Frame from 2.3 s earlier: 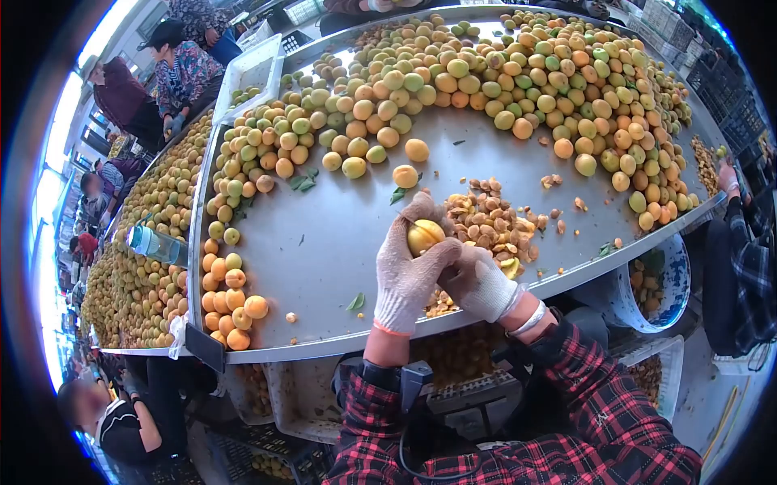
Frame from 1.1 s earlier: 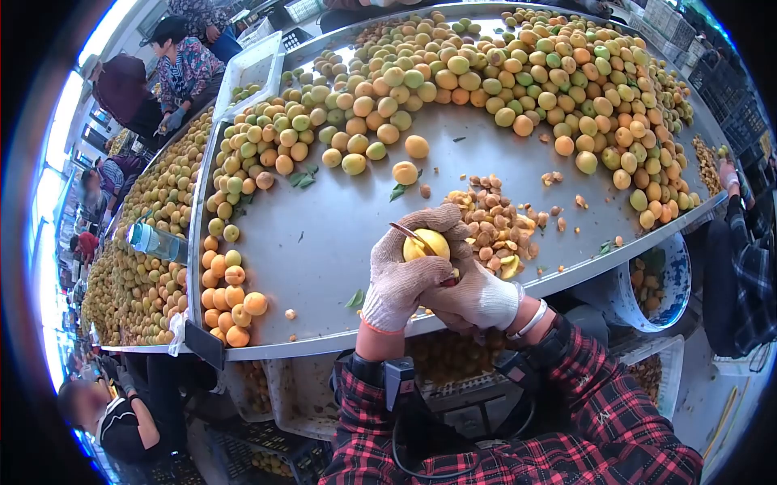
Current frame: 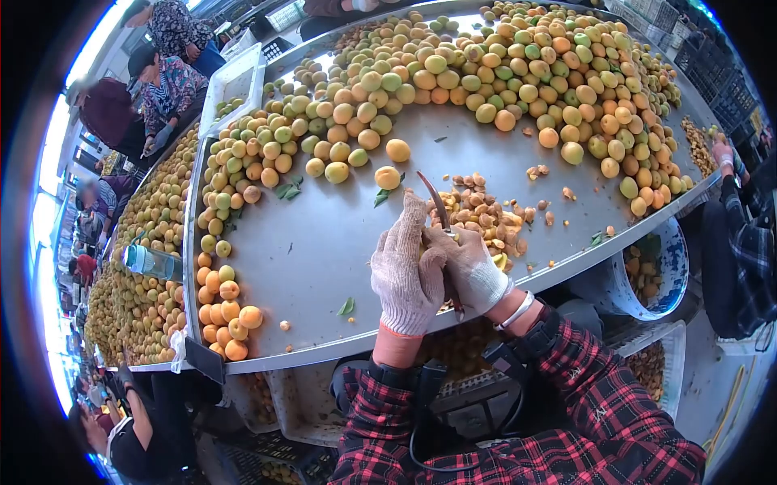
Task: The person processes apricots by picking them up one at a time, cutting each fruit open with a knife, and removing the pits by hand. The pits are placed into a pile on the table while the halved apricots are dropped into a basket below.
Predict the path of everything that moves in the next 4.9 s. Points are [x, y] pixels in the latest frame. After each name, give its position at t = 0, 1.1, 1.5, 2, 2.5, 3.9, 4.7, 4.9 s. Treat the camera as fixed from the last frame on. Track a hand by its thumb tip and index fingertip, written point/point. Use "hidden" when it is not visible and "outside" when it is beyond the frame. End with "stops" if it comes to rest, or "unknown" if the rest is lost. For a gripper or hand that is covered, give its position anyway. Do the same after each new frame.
curved pitting knife: [448, 234] [457, 259] [526, 184] [510, 202] [497, 225] [535, 192] stops
yellow-green apricot: [425, 246] [384, 254] [452, 265] [465, 276] [472, 299] [461, 272] [444, 266] [450, 267]
left hand: [437, 243]/[414, 203] [340, 229]/[386, 204] [431, 233]/[452, 230] [455, 249]/[466, 247] [487, 296]/[481, 268] [456, 252]/[462, 234] [421, 235]/[440, 222] [423, 235]/[441, 224]
right hand: [423, 230]/[416, 248] [445, 283]/[422, 288] [512, 170]/[485, 178] [481, 186]/[468, 197] [458, 253]/[456, 258] [498, 194]/[484, 200] [523, 163]/[503, 179] [525, 163]/[504, 177]

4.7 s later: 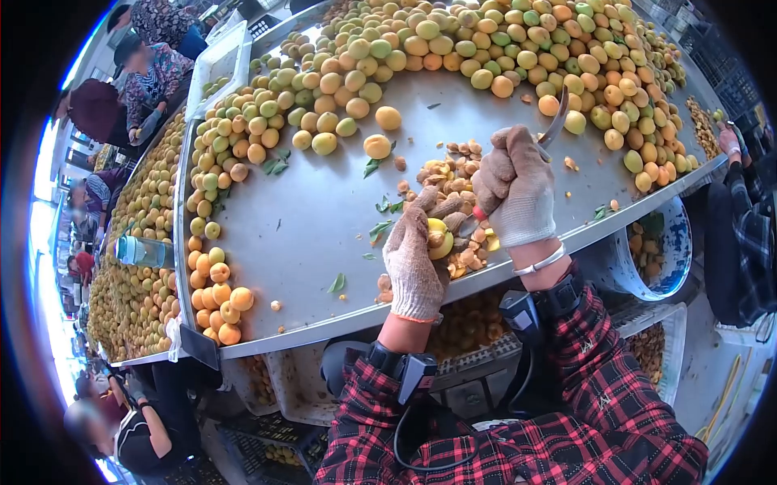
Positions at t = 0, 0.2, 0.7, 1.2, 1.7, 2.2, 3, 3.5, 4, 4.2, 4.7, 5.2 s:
curved pitting knife: [532, 155] [537, 154] [536, 157] [509, 164] [513, 154] [534, 149] [504, 156] [495, 171] [515, 162] [493, 182] [514, 170] [445, 203]
yellow-green apricot: [437, 239] [444, 240] [451, 245] [461, 248] [471, 252] [467, 250] [468, 257] [464, 258] [464, 263] [463, 257] [469, 267] [427, 207]
left hand: [411, 206]/[432, 192] [413, 206]/[433, 193] [423, 213]/[442, 203] [430, 210]/[450, 222] [467, 232]/[483, 233] [453, 216]/[468, 229] [458, 225]/[467, 226] [451, 222]/[455, 234] [475, 257]/[465, 231] [450, 223]/[453, 231] [484, 261]/[478, 238] [409, 205]/[422, 187]
right hand: [523, 126]/[500, 143] [525, 126]/[502, 141] [522, 128]/[500, 144] [485, 144]/[471, 158] [492, 138]/[478, 158] [514, 124]/[498, 140] [478, 146]/[468, 160] [458, 173]/[450, 180] [486, 168]/[482, 186] [451, 180]/[446, 186] [514, 168]/[489, 202] [429, 215]/[433, 189]

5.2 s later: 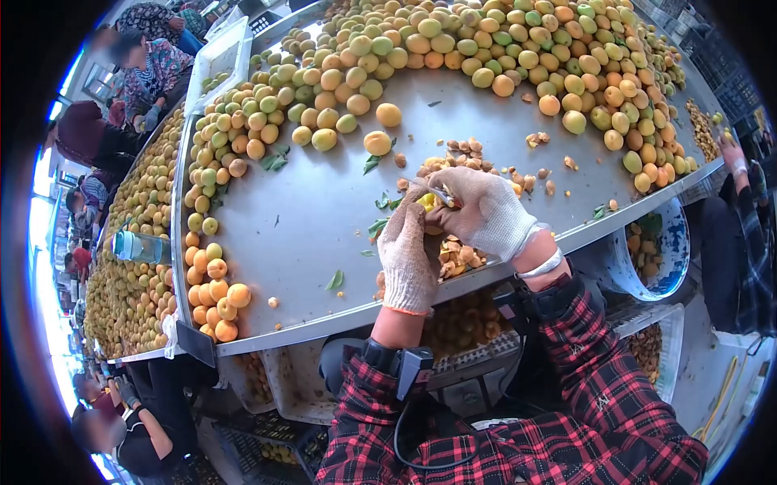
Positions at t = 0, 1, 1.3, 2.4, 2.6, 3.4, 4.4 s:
curved pitting knife: [446, 200] [487, 169] [493, 160] [438, 205] [435, 210] [426, 221] [425, 221]
yellow-green apricot: [427, 204] [495, 316] hidden hidden hidden hidden hidden
yellow-orange apricot: [378, 143] [378, 143] [384, 139] [392, 182] [397, 189] [388, 197] [388, 197]
left hand: [410, 201]/[422, 184] [479, 270]/[496, 250] [388, 152]/[371, 126] [394, 192]/[378, 162] [394, 197]/[381, 169] [388, 199]/[395, 173] [387, 203]/[412, 180]
right hand: [429, 212]/[434, 186] [469, 174]/[470, 160] [473, 168]/[478, 162] [430, 212]/[427, 206] [421, 219]/[422, 208] [414, 236]/[419, 218] [413, 234]/[417, 216]

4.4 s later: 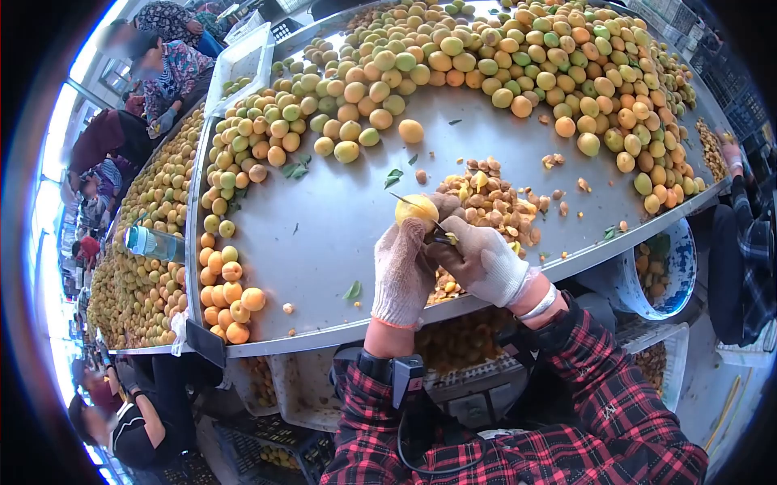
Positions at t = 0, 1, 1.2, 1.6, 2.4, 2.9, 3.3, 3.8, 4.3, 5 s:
curved pitting knife: [447, 238] [441, 247] [439, 244] [448, 245] [451, 248] [435, 247] [434, 255] [445, 246] [447, 247] [440, 263]
yellow-orange apricot: [416, 213] [413, 224] [405, 222] [419, 224] [419, 233] [411, 232] [414, 233] [418, 233] [420, 230] [418, 241]
left hand: [414, 219]/[437, 198] [421, 230]/[419, 195] [427, 228]/[415, 192] [410, 231]/[432, 199] [430, 242]/[422, 202] [429, 230]/[411, 199] [432, 237]/[420, 189] [437, 246]/[412, 194] [438, 239]/[417, 195] [441, 254]/[431, 205]
right hand: [435, 249]/[439, 233] [426, 260]/[431, 240] [426, 258]/[430, 240] [428, 260]/[440, 243] [434, 265]/[436, 248] [424, 268]/[424, 247] [413, 277]/[409, 267] [424, 262]/[430, 247] [427, 256]/[435, 247] [411, 283]/[418, 291]

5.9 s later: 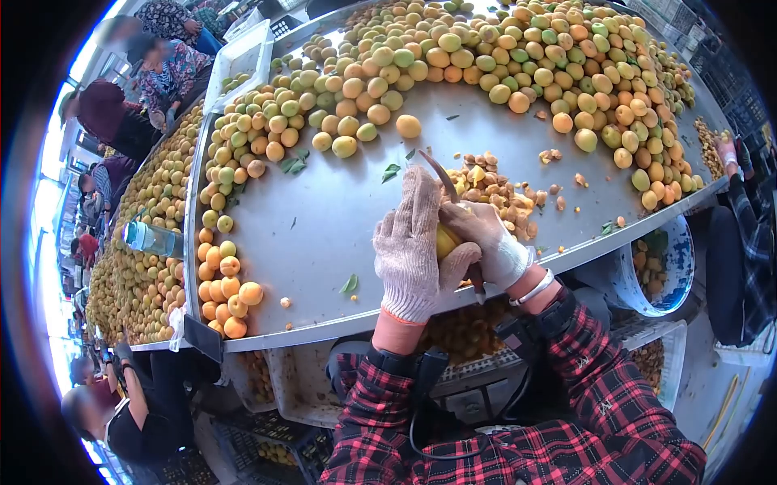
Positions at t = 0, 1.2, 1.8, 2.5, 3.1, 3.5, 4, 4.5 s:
curved pitting knife: [459, 212] [469, 230] [442, 243] [458, 288] [541, 164] [529, 178] [507, 183] [527, 187]
yellow-orange apricot: [442, 241] [405, 241] [416, 239] [406, 232] [467, 253] [470, 257] [478, 266] [482, 274]
left hand: [472, 239]/[425, 177] [365, 207]/[422, 193] [373, 207]/[417, 199] [366, 201]/[419, 192] [490, 256]/[468, 220] [460, 226]/[465, 230] [474, 259]/[468, 243] [498, 280]/[488, 245]
right hand: [446, 208]/[431, 225] [436, 252]/[437, 248] [424, 272]/[426, 245] [453, 310]/[440, 301] [520, 143]/[498, 139] [483, 177]/[479, 166] [469, 197]/[463, 190] [482, 206]/[476, 207]

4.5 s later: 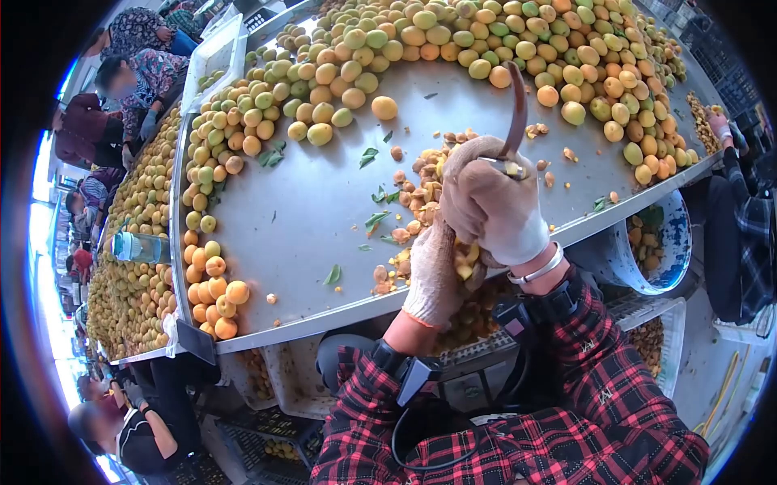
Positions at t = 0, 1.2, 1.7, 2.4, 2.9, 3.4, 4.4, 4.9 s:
curved pitting knife: [505, 162] [438, 196] [429, 194] [428, 204] [494, 139] [500, 122] [433, 200] [418, 217]
yellow-orange apricot: [466, 258] [412, 203] [413, 207] [382, 219] [475, 320] hidden hidden hidden
orange apricot: [384, 108] [384, 108] [384, 108] [384, 108] [384, 108] [388, 105] [381, 192] [391, 211]
left hand: [484, 265]/[471, 227] [392, 204]/[386, 172] [410, 213]/[396, 175] [350, 197]/[370, 175] [455, 246]/[471, 223] [388, 115]/[380, 88] [380, 196]/[376, 162] [397, 214]/[391, 180]
right hand: [454, 186]/[447, 188] [405, 214]/[410, 196] [402, 217]/[401, 192] [414, 226]/[404, 211] [473, 146]/[472, 145] [497, 120]/[480, 121] [427, 211]/[427, 217] [408, 231]/[411, 232]

